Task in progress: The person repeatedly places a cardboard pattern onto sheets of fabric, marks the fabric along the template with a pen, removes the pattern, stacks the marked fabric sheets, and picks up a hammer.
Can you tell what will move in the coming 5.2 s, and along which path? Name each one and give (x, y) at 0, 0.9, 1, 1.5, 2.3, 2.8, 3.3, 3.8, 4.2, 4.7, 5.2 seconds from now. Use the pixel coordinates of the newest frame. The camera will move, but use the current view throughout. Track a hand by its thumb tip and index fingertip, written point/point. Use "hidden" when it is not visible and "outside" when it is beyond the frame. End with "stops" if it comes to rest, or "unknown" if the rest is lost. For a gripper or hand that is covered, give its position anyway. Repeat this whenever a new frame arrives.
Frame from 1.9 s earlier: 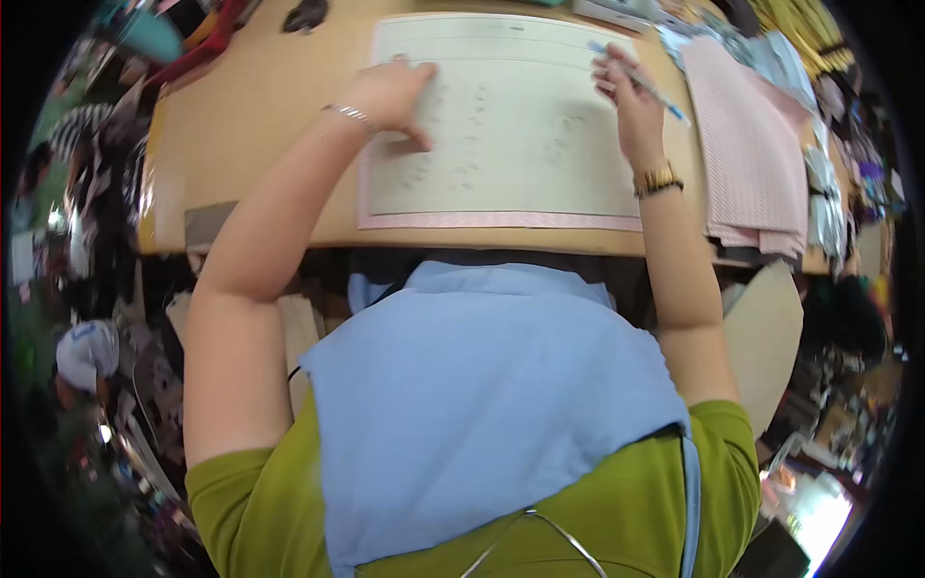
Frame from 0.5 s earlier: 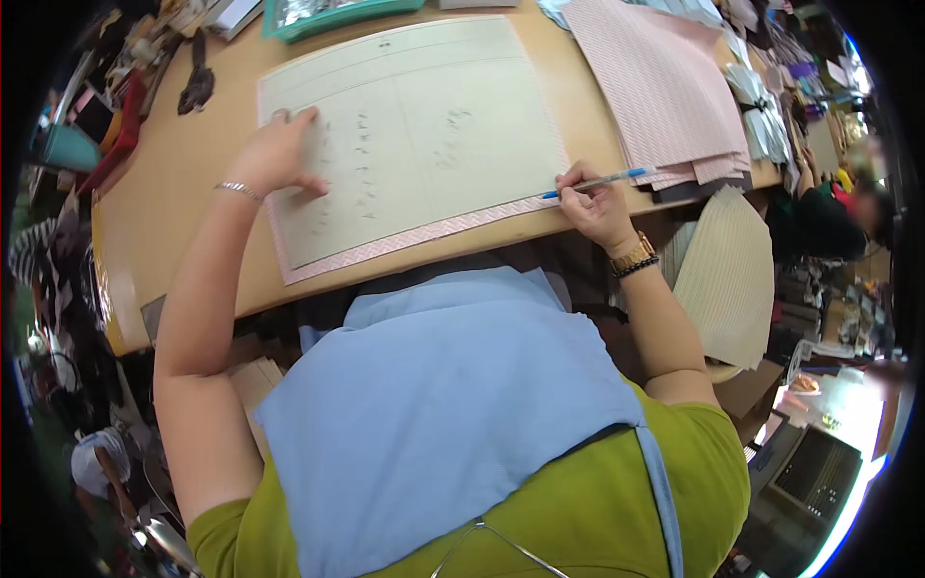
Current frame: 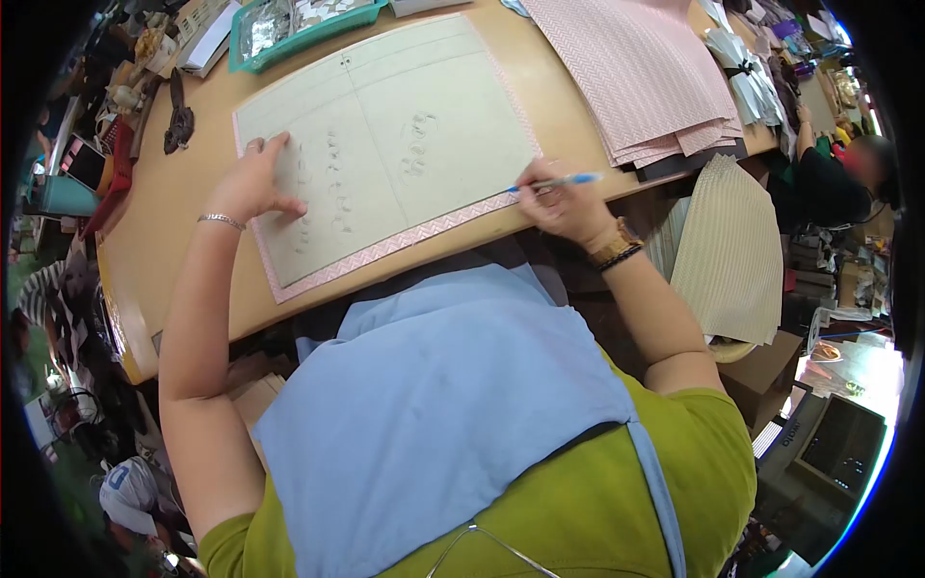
cardboard pattern with handwriting: (382, 149) (369, 140) (365, 141) (292, 102) (301, 135) (138, 232) (319, 113) (730, 171) (743, 270) stops
blue ballpoint pen: (554, 182) (543, 153) (543, 153) (544, 150) (545, 148) (548, 148) (654, 153) (804, 283) (769, 223) (716, 157) (703, 141)
left hand: (295, 216)/(283, 133) (266, 158)/(237, 153) (249, 156)/(224, 159) (153, 207)/(170, 181) (170, 230)/(178, 204) (137, 351)/(139, 332) (144, 232)/(149, 201) (677, 90)/(680, 90) (717, 202)/(706, 189) (619, 91)/(607, 101) (641, 85)/(624, 93)
right hand: (529, 185)/(533, 184) (528, 159)/(530, 133) (530, 159)/(531, 133) (526, 156)/(537, 125) (515, 162)/(529, 126) (518, 159)/(529, 125) (642, 128)/(602, 87) (811, 249)/(823, 251) (813, 278)/(814, 278) (693, 160)/(715, 128) (675, 154)/(696, 113)

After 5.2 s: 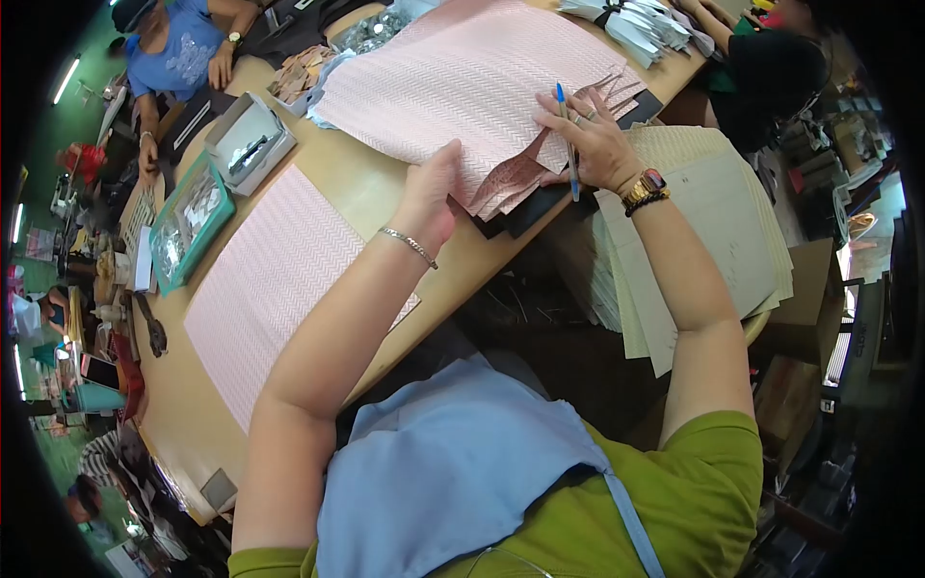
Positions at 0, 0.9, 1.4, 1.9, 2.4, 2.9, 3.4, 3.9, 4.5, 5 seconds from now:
blue ballpoint pen: (568, 142) (546, 147) (466, 249) (329, 389) (385, 337) (368, 340) (432, 313) (122, 355) (294, 377) (279, 420)
stack of pink textured fabric sheets: (470, 98) (471, 81) (426, 147) (330, 256) (318, 234) (321, 247) (292, 252) (148, 233) (266, 366) (253, 386)
left hand: (452, 137)/(454, 149) (451, 134)/(461, 134) (348, 234)/(352, 210) (235, 386)/(241, 360) (205, 343)/(225, 318) (295, 344)/(324, 312) (230, 336)/(251, 312) (100, 439)/(67, 400) (268, 479)/(297, 443) (246, 491)/(253, 471)
right hand: (545, 177)/(539, 116) (542, 135)/(514, 119) (454, 227)/(420, 208) (324, 382)/(290, 372) (373, 339)/(339, 307) (358, 324)/(326, 318) (410, 293)/(380, 264) (102, 339)/(65, 320) (289, 377)/(277, 380) (284, 426)/(265, 424)

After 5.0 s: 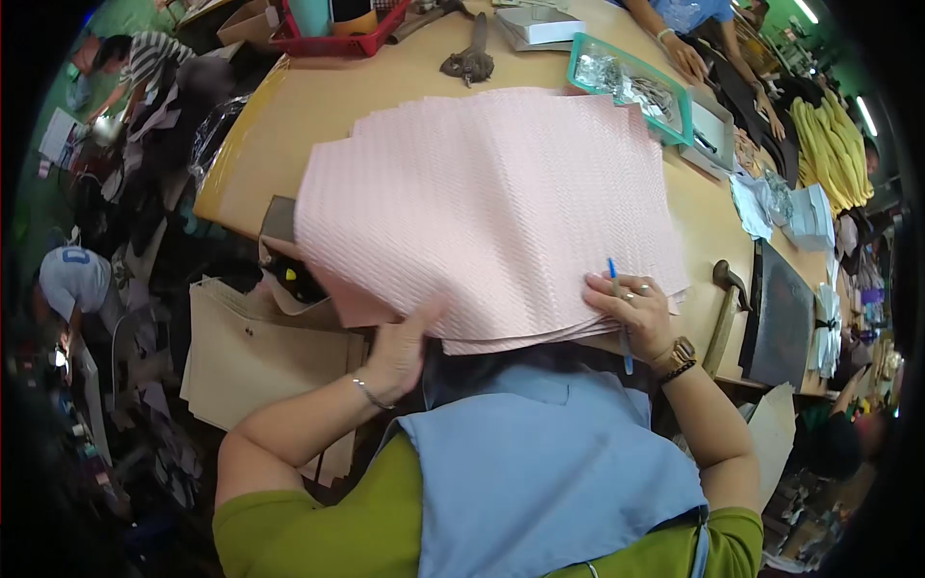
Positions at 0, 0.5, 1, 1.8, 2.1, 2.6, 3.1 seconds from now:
blue ballpoint pen: (620, 315) (401, 245) (677, 256) hidden hidden hidden hidden
stack of pink textured fabric sheets: (484, 217) (375, 153) (356, 145) stops
left hand: (434, 299)/(435, 282) (234, 215)/(239, 207) (226, 204)/(185, 216) (328, 244)/(322, 205) (273, 258)/(269, 244) (323, 272)/(322, 269) (441, 216)/(444, 216)
right hand: (598, 316)/(590, 295) (399, 265)/(385, 239) (646, 226)/(636, 214) (570, 316)/(571, 277) (675, 288)/(677, 271) (725, 321)/(726, 314) (727, 323)/(737, 313)

